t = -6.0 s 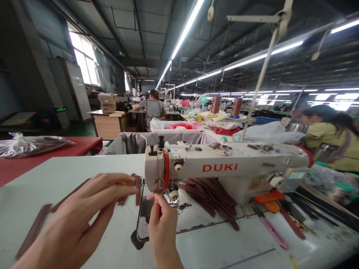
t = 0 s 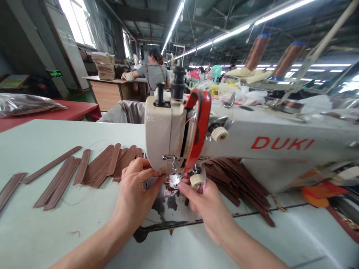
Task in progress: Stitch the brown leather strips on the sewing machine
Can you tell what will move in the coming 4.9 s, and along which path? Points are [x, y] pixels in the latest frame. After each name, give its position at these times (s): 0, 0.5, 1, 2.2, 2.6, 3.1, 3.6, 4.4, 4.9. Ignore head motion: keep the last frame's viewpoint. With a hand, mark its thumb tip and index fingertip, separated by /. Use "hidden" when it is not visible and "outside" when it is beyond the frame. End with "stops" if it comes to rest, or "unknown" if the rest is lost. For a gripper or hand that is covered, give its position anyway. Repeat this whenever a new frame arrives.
pink thread snips: [225, 211] [199, 197] hidden [194, 184] [193, 184] [196, 185] [194, 189] [194, 196] hidden
left hand: [162, 174]/[164, 177] [165, 195]/[170, 198] [162, 213]/[169, 230] [157, 184]/[157, 190] [156, 185]/[156, 191] [157, 186]/[156, 191] [161, 184]/[158, 191] [151, 174]/[158, 177] unknown
right hand: [181, 184]/[184, 186] [179, 194]/[186, 207] unknown

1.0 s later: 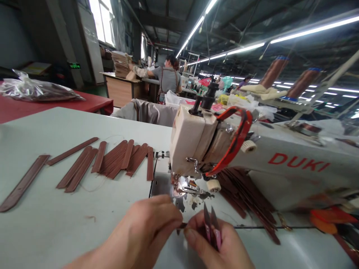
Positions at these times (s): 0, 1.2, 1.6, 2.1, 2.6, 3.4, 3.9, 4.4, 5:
pink thread snips: hidden [200, 190] [200, 189] [202, 190] [202, 194] [203, 200] hidden hidden [255, 213]
brown leather strip: hidden [172, 161] [172, 161] [172, 161] [172, 161] hidden hidden [155, 155] [163, 224]
left hand: [175, 211]/[180, 228] [166, 183]/[166, 190] [165, 185]/[165, 190] [165, 186]/[166, 190] [169, 184]/[167, 191] [165, 173]/[170, 177] unknown

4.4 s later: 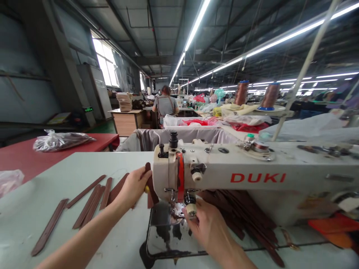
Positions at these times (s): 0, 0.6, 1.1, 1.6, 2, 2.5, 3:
pink thread snips: hidden [241, 232] [226, 243] [217, 224] [206, 203] hidden hidden
brown leather strip: [151, 185] [159, 254] [162, 250] [170, 246] [176, 242] [174, 235] [175, 237]
left hand: [159, 172]/[157, 179] [166, 246]/[161, 211] [146, 239]/[158, 229] unknown
right hand: [192, 214]/[187, 216] [223, 225]/[237, 245] [208, 239]/[220, 251] [206, 228]/[215, 239] [198, 218]/[201, 218] [192, 212]/[193, 212] [197, 216]/[194, 223]

